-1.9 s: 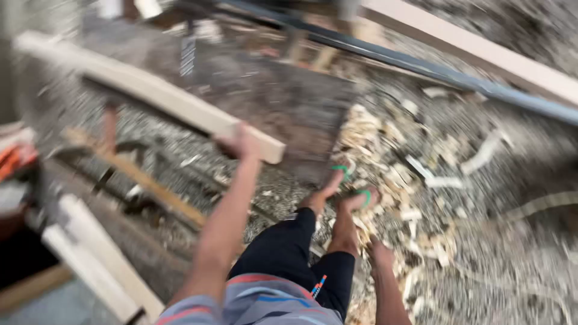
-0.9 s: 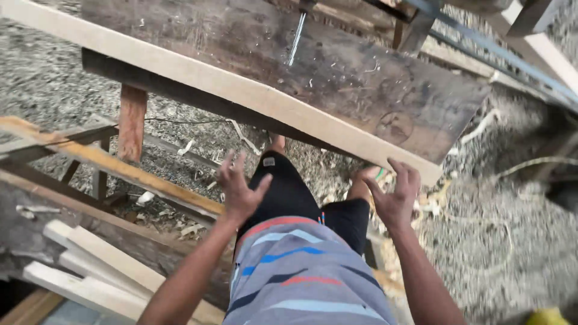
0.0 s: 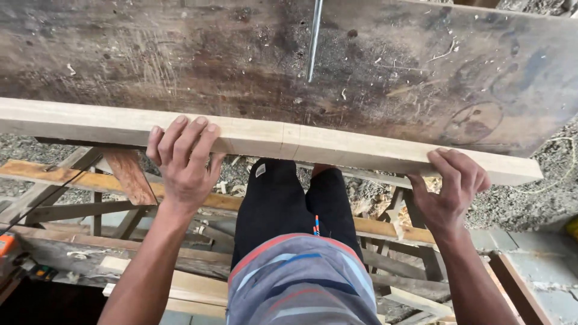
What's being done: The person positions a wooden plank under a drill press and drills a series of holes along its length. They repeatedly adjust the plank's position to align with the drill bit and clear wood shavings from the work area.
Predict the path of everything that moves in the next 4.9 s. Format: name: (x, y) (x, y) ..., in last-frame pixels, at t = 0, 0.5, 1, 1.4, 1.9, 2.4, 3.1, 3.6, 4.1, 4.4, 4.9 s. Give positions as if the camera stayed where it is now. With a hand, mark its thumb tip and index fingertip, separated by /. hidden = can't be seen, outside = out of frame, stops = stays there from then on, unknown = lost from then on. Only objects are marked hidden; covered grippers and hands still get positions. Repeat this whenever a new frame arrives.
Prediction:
long pale wooden plank: (266, 138) (259, 131) (250, 93) (247, 73) (254, 63) (255, 58) (258, 57) stops
left hand: (221, 142)/(213, 128) (209, 143)/(201, 115) (206, 80)/(206, 76) (200, 52)/(206, 56) (212, 50)/(211, 48) (210, 47)/(215, 43) (213, 45)/(216, 41) (214, 47)/(216, 43) (215, 44)/(217, 40) stops
right hand: (408, 167)/(431, 155) (397, 168)/(418, 128) (368, 126)/(390, 92) (370, 113)/(392, 80) (380, 101)/(403, 72) (386, 98)/(408, 68) (389, 95)/(410, 67) stops

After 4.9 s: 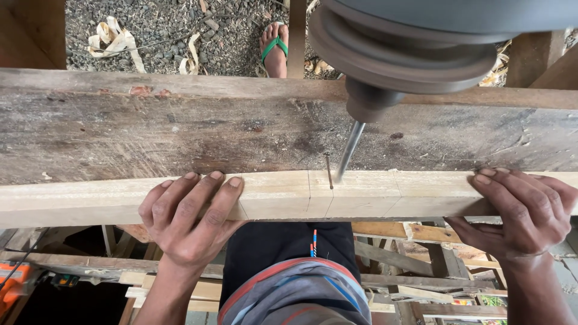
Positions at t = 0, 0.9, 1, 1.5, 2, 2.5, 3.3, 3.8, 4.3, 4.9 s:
long pale wooden plank: (292, 195) (292, 195) (292, 195) (292, 195) (292, 195) (293, 193) (291, 233) (293, 233) (294, 231) (291, 217)
left hand: (233, 182)/(238, 185) (225, 184)/(241, 185) (227, 180)/(241, 185) (233, 181)/(239, 184) (235, 179)/(240, 186) (225, 181)/(245, 187) (239, 252)/(242, 256) (238, 253)/(244, 256) (237, 248)/(246, 256) (253, 259)/(238, 249)
right hand: (448, 212)/(476, 180) (452, 211)/(479, 180) (453, 212)/(479, 180) (453, 212)/(480, 181) (452, 213)/(480, 180) (447, 217)/(480, 181) (442, 249)/(462, 256) (445, 249)/(462, 259) (425, 254)/(463, 255) (408, 259)/(454, 249)

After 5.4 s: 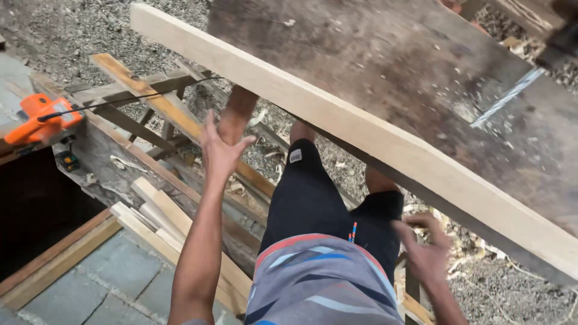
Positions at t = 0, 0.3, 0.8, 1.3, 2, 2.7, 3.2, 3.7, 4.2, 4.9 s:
reddish wooden wedge board: (238, 113) (238, 113) (234, 116) (233, 106) (231, 103) (227, 109) stops
left hand: (256, 137)/(208, 109) (241, 130)/(225, 121) (238, 121)/(221, 105) (235, 114)/(222, 100) (231, 113)/(222, 98) (149, 103)/(104, 83) unknown
right hand: (398, 222)/(404, 223) (325, 134)/(329, 123) (316, 137)/(326, 119) (317, 135)/(326, 120) (320, 138)/(326, 120) (229, 72)/(233, 84) outside outside outside unknown

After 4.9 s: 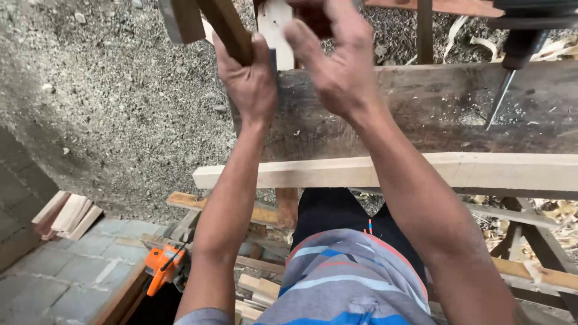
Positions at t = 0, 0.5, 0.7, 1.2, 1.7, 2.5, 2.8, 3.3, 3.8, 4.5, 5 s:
claw hammer with wooden handle: (230, 36) (245, 83) (250, 83) (279, 91) (312, 98) (370, 125) (351, 122) (342, 124) stops
reddish wooden wedge board: (287, 204) (287, 204) (287, 204) (287, 204) (287, 204) (287, 204) (282, 192) (283, 193) (284, 190) (273, 185) (278, 184)
left hand: (256, 36)/(252, 43) (270, 104)/(244, 89) (267, 112)/(254, 115) (217, 85)/(225, 93) (196, 83)/(223, 98) (271, 200)/(241, 194) (289, 195)/(274, 196) (293, 192)/(274, 188) (292, 192)/(279, 189) (290, 181)/(267, 169) (291, 179)/(285, 171)
right hand: (294, 26)/(290, 14) (191, 46)/(197, 43) (204, 56)/(211, 43) (214, 39)/(231, 47) (254, 52)/(266, 65) (370, 127)/(404, 103) (340, 119)/(367, 100) (296, 69)/(336, 63) (298, 71)/(338, 64) (298, 72)/(337, 63) (294, 68)/(336, 59)

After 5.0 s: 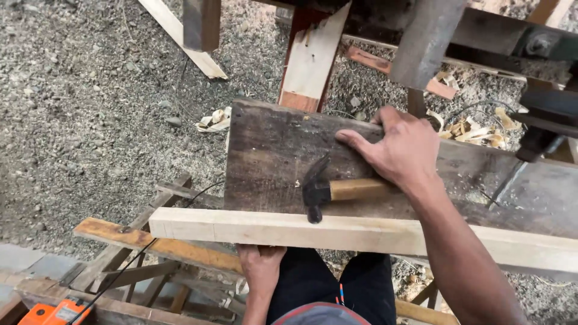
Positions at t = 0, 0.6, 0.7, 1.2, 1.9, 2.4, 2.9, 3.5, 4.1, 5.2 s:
long pale wooden plank: (406, 237) (406, 237) (406, 237) (410, 231) (400, 234) (407, 247) (384, 254) (360, 247) stops
left hand: (281, 244)/(276, 233) (386, 235)/(369, 203) (384, 212)/(385, 187) (519, 45)/(552, 35) (326, 152)/(277, 140) (426, 261)/(417, 217) (359, 217)/(368, 200) (359, 203)/(362, 190) (366, 202)/(377, 184) (360, 202)/(370, 185)
right hand: (342, 132)/(381, 131) (543, 285)/(555, 279) (549, 280)/outside (545, 296)/outside (528, 272)/(558, 252) (546, 262)/(573, 243) (529, 239)/(547, 222) (540, 230)/(546, 213) (545, 228)/(548, 212) (544, 226)/(550, 210)

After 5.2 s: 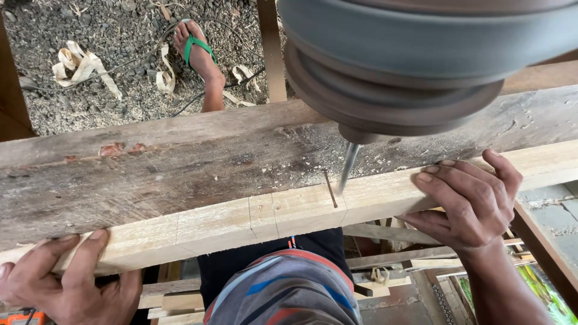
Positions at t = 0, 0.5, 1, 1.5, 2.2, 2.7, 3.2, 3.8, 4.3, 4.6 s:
long pale wooden plank: (233, 225) (233, 223) (229, 222) (229, 222) (230, 222) (237, 244) (239, 255) (255, 232) (221, 233) (221, 233)
reddish wooden wedge board: (139, 264) (139, 264) (139, 264) (139, 264) (139, 264) hidden hidden hidden (123, 266) (121, 259)
left hand: (108, 259)/(103, 234) (112, 258)/(101, 233) (105, 257)/(97, 230) (112, 254)/(100, 235) (116, 251)/(102, 235) (144, 274)/(113, 282) (129, 294)/(125, 304) (153, 302)/(107, 308) (116, 305)/(80, 302) (119, 305)/(82, 297)
right hand: (403, 215)/(423, 178) (407, 217)/(424, 178) (409, 215)/(422, 178) (423, 217)/(423, 178) (436, 199)/(421, 182) (400, 235)/(421, 232) (421, 240)/(415, 249) (372, 267)/(407, 253) (200, 323)/(205, 285) (207, 272)/(200, 261)

